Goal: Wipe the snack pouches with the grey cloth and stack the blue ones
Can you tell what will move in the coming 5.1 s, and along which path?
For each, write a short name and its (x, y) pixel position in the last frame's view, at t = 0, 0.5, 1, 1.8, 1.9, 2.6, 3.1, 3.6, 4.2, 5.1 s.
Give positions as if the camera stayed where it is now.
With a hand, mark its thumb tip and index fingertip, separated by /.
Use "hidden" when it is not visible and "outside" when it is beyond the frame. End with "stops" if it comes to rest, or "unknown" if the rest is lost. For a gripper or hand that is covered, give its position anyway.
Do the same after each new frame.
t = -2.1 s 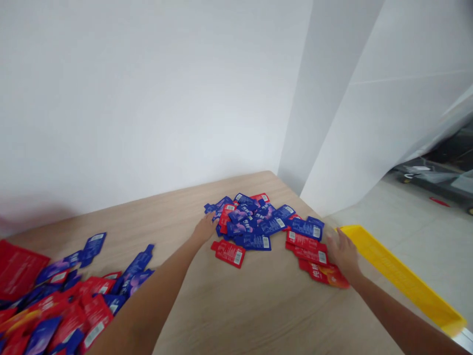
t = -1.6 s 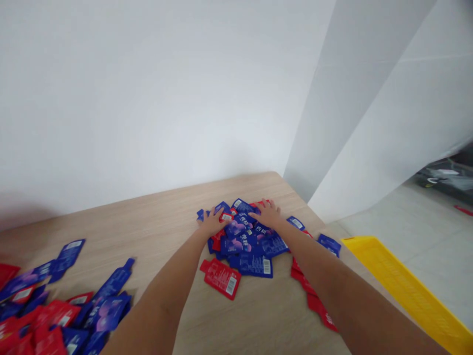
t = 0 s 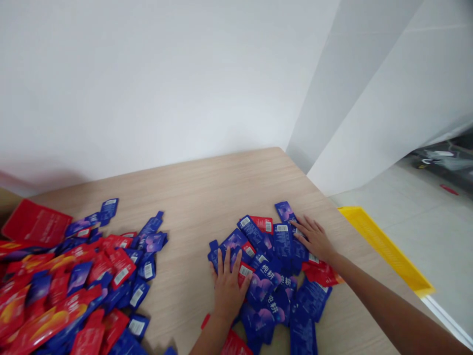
heap of blue and red pouches: (273, 281) (269, 311) (268, 319) (268, 319) (268, 319) (268, 319) (268, 319) (268, 319) outside outside
red snack pouch: (233, 344) (233, 344) (233, 344) (233, 344) (233, 344) (233, 344) (233, 344) (224, 335) (222, 346) outside
left hand: (246, 274)/(241, 253) (248, 306)/(241, 279) outside/(191, 320) outside outside outside outside outside outside outside
right hand: (295, 235)/(290, 223) (278, 268)/(271, 251) (280, 261)/(281, 238) outside outside outside outside outside/(213, 349) outside outside

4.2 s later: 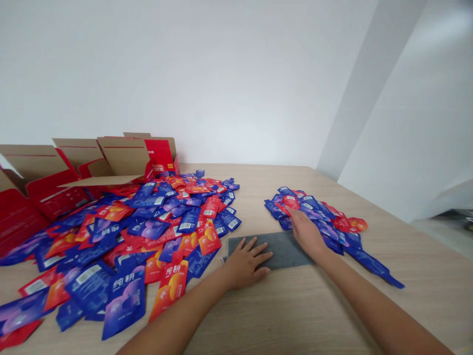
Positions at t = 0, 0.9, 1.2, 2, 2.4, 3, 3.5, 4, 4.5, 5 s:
folded grey cloth: (273, 250) (267, 246) (262, 245) stops
red snack pouch: (279, 233) (277, 241) (265, 248) (275, 243) (258, 250) (277, 243) (262, 249) (270, 242) (261, 234) (185, 179)
left hand: (268, 269)/(272, 253) (256, 254)/(252, 240) (255, 254)/(250, 239) (254, 254)/(249, 238) stops
right hand: (293, 221)/(285, 208) (282, 243)/(274, 234) (271, 240)/(264, 231) (279, 239)/(271, 230) (261, 252)/(253, 239) (282, 242)/(272, 230) (264, 251)/(257, 237) (271, 248)/(271, 228) (267, 230)/(269, 220) (196, 204)/(201, 183)

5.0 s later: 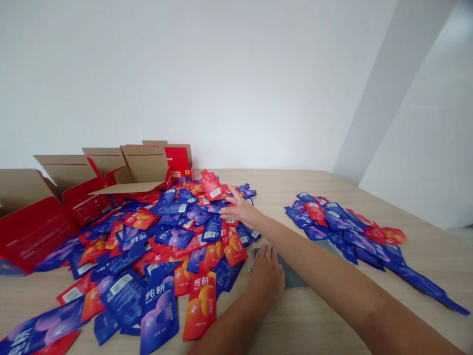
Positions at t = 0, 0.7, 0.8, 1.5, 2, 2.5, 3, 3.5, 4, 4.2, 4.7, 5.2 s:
red snack pouch: (212, 186) (220, 195) stops
blue snack pouch: hidden (311, 232) (311, 232) (316, 232) (335, 222) (292, 255) (299, 250) (309, 244) (280, 248) (284, 247) (297, 249) (310, 247)
left hand: (280, 265)/(275, 249) (286, 268)/(281, 250) (291, 271)/(284, 251) (303, 289)/(299, 264) (298, 281)/(294, 260) (283, 262)/(281, 249) (284, 265)/(280, 250) (283, 265)/(280, 250) (280, 263)/(280, 251) stops
right hand: (224, 211)/(226, 190) (308, 236)/(313, 225) (307, 235)/(314, 225) (321, 234)/(319, 234) (322, 228)/(317, 228) (290, 255)/(281, 247) (298, 250)/(291, 236) (311, 236)/(306, 221) (287, 260)/(276, 248) (286, 259)/(276, 245) (296, 250)/(295, 236) (307, 244)/(306, 230)

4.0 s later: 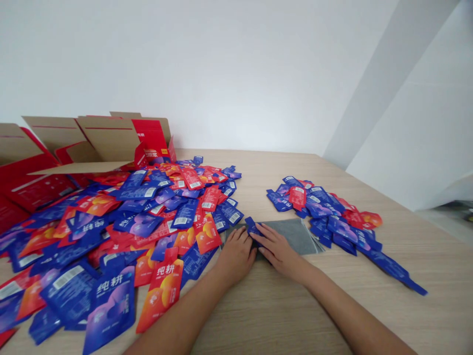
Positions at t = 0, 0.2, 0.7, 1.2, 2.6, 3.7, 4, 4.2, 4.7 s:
blue snack pouch: (256, 235) (261, 233) (275, 235) (287, 233) (284, 223) (287, 232) (269, 241) (267, 241) (276, 236)
right hand: (261, 247)/(252, 234) (262, 245)/(254, 231) (273, 235)/(274, 221) (285, 230)/(286, 216) (283, 227)/(282, 212) (286, 224)/(292, 227) (281, 225)/(280, 231) (269, 240)/(272, 228) (278, 236)/(282, 234)

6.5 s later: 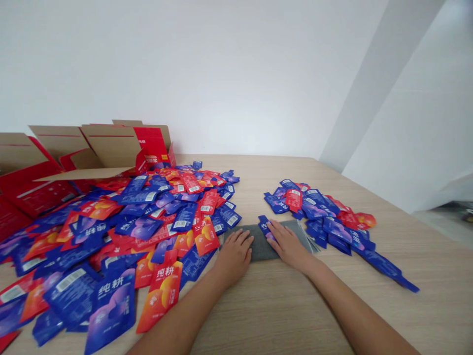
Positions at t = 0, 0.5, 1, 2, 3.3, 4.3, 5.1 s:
blue snack pouch: (269, 233) (259, 242) (270, 244) (277, 236) (281, 235) (182, 170) hidden
red snack pouch: (294, 200) (294, 200) (294, 200) (294, 200) (284, 218) (273, 220) (286, 241)
left hand: (249, 249)/(254, 238) (247, 249)/(250, 232) (248, 249)/(251, 233) (248, 249)/(250, 234) (283, 255)/(287, 243) (173, 184)/(167, 183) (277, 246)/(277, 255)
right hand: (269, 238)/(265, 225) (267, 257)/(258, 240) (277, 232)/(272, 223) (282, 228)/(279, 215) (295, 222)/(285, 219) (284, 228)/(278, 228) (292, 215)/(290, 208)

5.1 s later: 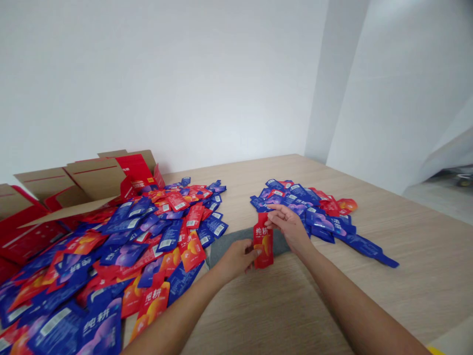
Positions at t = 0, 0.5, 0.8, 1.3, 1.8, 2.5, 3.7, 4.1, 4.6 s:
red snack pouch: (263, 242) (249, 243) (254, 242) (266, 234) (249, 242) (248, 241) (261, 240) (249, 241) (254, 235)
left hand: (259, 249)/(261, 258) (244, 258)/(245, 242) (247, 260)/(243, 243) (248, 261)/(239, 240) (247, 261)/(240, 241) (246, 259)/(241, 242) stops
right hand: (267, 215)/(266, 208) (250, 247)/(247, 234) (254, 242)/(250, 229) (265, 225)/(263, 213) (251, 249)/(242, 238) (252, 248)/(243, 235) (257, 231)/(253, 225) (251, 248)/(245, 236) (253, 241)/(250, 228)

